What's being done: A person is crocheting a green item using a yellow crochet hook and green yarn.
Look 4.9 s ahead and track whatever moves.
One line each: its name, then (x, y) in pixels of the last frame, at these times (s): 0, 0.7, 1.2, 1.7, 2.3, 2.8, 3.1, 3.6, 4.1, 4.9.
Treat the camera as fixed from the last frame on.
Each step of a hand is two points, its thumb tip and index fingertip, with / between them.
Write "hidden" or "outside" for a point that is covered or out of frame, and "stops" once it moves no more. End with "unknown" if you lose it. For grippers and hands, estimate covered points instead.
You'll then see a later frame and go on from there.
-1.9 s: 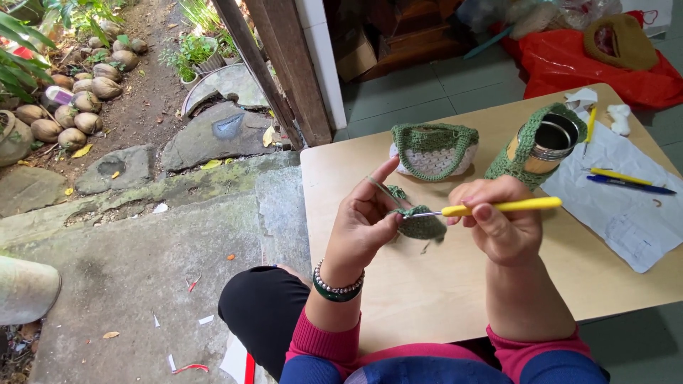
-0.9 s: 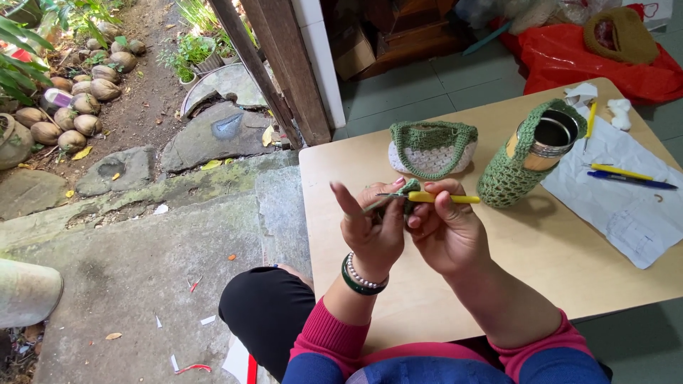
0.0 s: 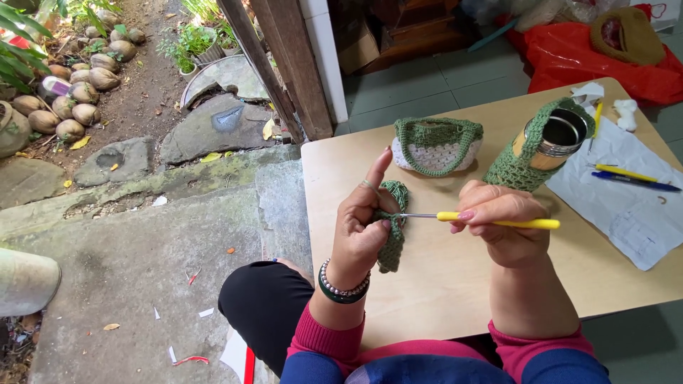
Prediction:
yellow crochet hook: (482, 220) (482, 183) (497, 186) (507, 203) (504, 212) (472, 206) (453, 215) (504, 197) (509, 199) (458, 176)
small green crochet piece: (391, 239) (436, 227) (423, 234) (424, 227) (428, 222) (432, 230) (422, 242) (477, 240) (482, 244) (443, 213)
left hand: (388, 224)/(379, 150) (424, 211)/(396, 152) (408, 208)/(389, 156) (409, 203)/(388, 158) (415, 202)/(397, 165) (387, 200)/(373, 163) (352, 191)/(349, 163) (401, 199)/(404, 205) (420, 217)/(413, 258) (404, 169)/(425, 147)
right hand: (474, 232)/(464, 225) (482, 174)/(477, 175) (492, 180)/(485, 181) (498, 194)/(492, 193) (483, 199)/(479, 201) (452, 197)/(449, 199) (433, 211)/(432, 212) (483, 199)/(481, 201) (490, 201)/(487, 204) (441, 173)/(437, 180)

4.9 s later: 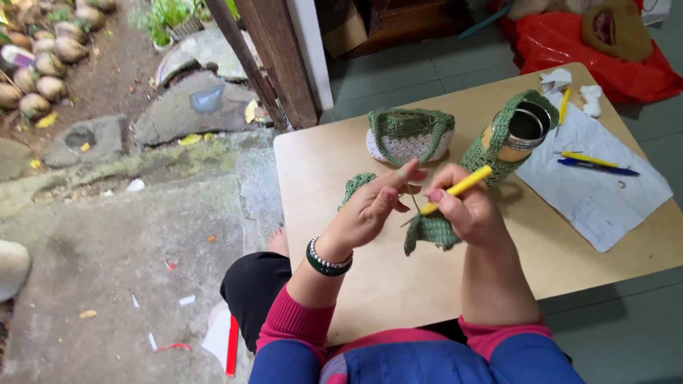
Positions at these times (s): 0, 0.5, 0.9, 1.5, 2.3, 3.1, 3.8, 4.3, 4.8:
yellow crochet hook: (450, 193) (410, 184) (417, 188) (408, 221) (432, 235) (389, 256) (371, 275) (394, 292) (425, 267)
small green crochet piece: (432, 230) (386, 213) (398, 223) (398, 252) (405, 273) (374, 281) (347, 261) (351, 281) (365, 285)
left hand: (394, 189)/(417, 160) (351, 183)/(342, 212) (339, 192)/(357, 211) (387, 261)/(370, 273) (315, 272)/(328, 278) (380, 295)/(345, 224) (350, 245)/(336, 215) (345, 269)/(361, 231) (358, 276)/(368, 242)
right hand: (433, 189)/(428, 195) (398, 178)/(393, 182) (407, 180)/(402, 185) (391, 220)/(391, 226) (413, 228)/(405, 234) (372, 255)/(369, 260) (358, 262)/(350, 253) (376, 295)/(368, 291) (416, 267)/(406, 266)

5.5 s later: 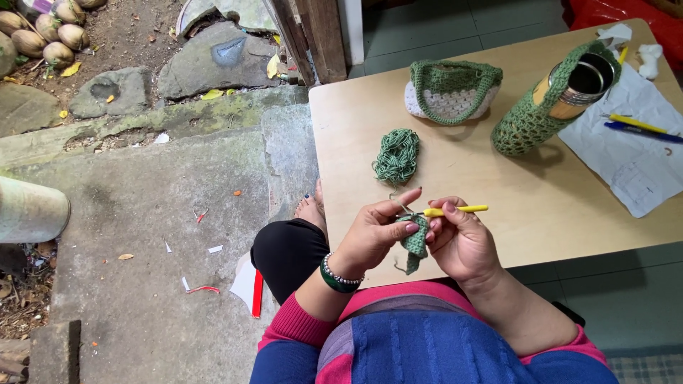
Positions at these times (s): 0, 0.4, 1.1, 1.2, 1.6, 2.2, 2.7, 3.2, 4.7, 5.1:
yellow crochet hook: (448, 211) (440, 215) (468, 236) (470, 238) (476, 256) (481, 268) (476, 227) (461, 216) (456, 265) (465, 264)
small green crochet piece: (414, 238) (410, 205) (407, 246) (403, 251) (391, 265) (388, 265) (429, 253) (421, 257) (420, 244) (419, 261)
left hand: (421, 228)/(417, 192) (404, 206)/(398, 185) (408, 238)/(404, 205) (409, 244)/(407, 209) (393, 262)/(419, 227) (392, 259)/(426, 230) (434, 245)/(437, 217) (417, 241)/(423, 215) (416, 238)/(414, 201) (406, 239)/(423, 205)
right hand: (448, 204)/(435, 203) (437, 208)/(427, 206) (459, 239)/(449, 229) (459, 244)/(449, 233) (460, 263)/(450, 255) (460, 271)/(453, 267) (468, 221)/(463, 224) (458, 210)/(453, 213) (431, 246)/(429, 237) (444, 267)/(437, 262)

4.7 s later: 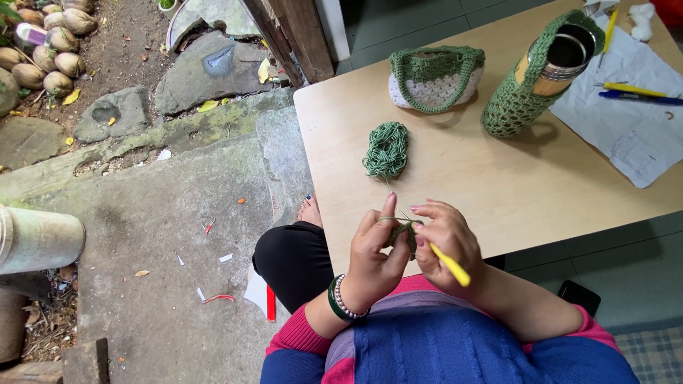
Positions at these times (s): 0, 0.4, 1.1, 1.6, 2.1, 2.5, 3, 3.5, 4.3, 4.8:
yellow crochet hook: (442, 256) (449, 255) (446, 215) (435, 214) (469, 232) (476, 235) (453, 208) (476, 212) (437, 256) (475, 253)
small green crochet piece: (406, 238) (408, 254) (409, 233) (411, 202) (403, 250) (390, 257) (416, 250) (414, 256) (408, 236) (405, 238)
left hand: (402, 232)/(395, 195) (393, 233)/(408, 198) (406, 224)/(399, 192) (404, 214)/(379, 182) (400, 236)/(398, 193) (393, 253)/(413, 213) (414, 239)/(418, 215) (406, 244)/(415, 209) (412, 232)/(405, 192) (410, 234)/(415, 199)
right hand: (416, 239)/(413, 230) (429, 259)/(421, 255) (441, 210)/(431, 206) (436, 210)/(427, 204) (456, 236)/(447, 227) (464, 241)/(454, 237) (449, 201)/(443, 206) (464, 208)/(460, 210) (425, 250)/(421, 242) (457, 257)/(446, 249)

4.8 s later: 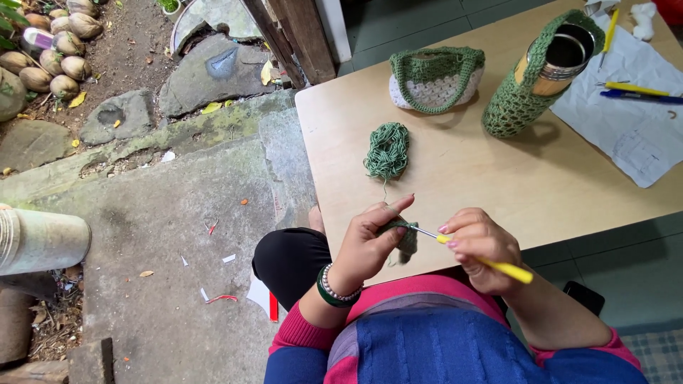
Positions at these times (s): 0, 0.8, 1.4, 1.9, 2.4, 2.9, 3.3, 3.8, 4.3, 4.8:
yellow crochet hook: (474, 254) (453, 215) (473, 246) (462, 215) (464, 215) (477, 214) (473, 232) (434, 256) (465, 258) (448, 216)
small green crochet piece: (404, 239) (409, 222) (394, 258) (411, 243) (422, 252) (420, 259) (416, 241) (409, 234) (407, 235) (409, 212)
left hand: (409, 235)/(414, 199) (407, 222)/(395, 184) (394, 253)/(411, 212) (411, 237)/(410, 205) (420, 240)/(420, 210) (409, 243)/(421, 212) (410, 236)/(420, 202) (408, 228)/(405, 194) (416, 232)/(420, 201) (407, 211)/(393, 183)
right hand: (456, 258)/(445, 250) (451, 216)/(441, 206) (456, 253)/(447, 246) (457, 211)/(445, 210) (455, 214)/(447, 215) (471, 211)/(465, 214) (452, 228)/(450, 226) (423, 246)/(416, 246) (448, 260)/(439, 254) (444, 209)/(434, 205)

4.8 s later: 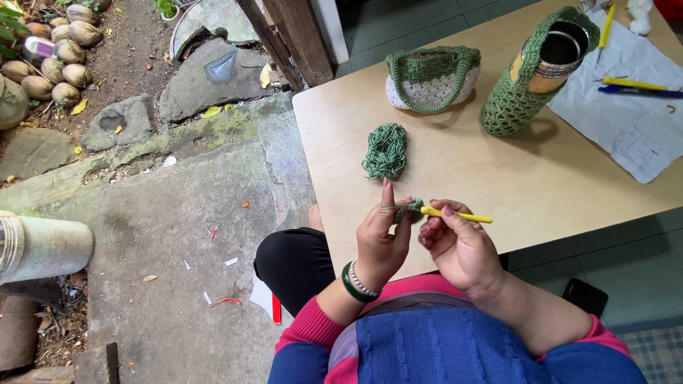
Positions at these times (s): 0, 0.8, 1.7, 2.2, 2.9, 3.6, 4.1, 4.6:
yellow crochet hook: (449, 214) (476, 239) (458, 225) (460, 209) (484, 222) (463, 204) (479, 217) (488, 223)
small green crochet piece: (410, 211) (402, 253) (429, 252) (415, 245) (411, 250) (419, 250) (413, 251) (413, 241)
left hand: (408, 210)/(393, 182) (405, 250)/(411, 205) (427, 243)/(426, 206) (416, 229)/(416, 200) (405, 232)/(406, 202) (407, 236)/(407, 202) (401, 237)/(405, 202) (406, 234)/(407, 209)
right hand: (445, 208)/(435, 203) (463, 246)/(452, 240) (451, 223)/(440, 222) (456, 203)/(449, 205) (474, 218)/(464, 219) (460, 199)/(452, 202) (472, 211)/(463, 214) (478, 219)/(469, 218)

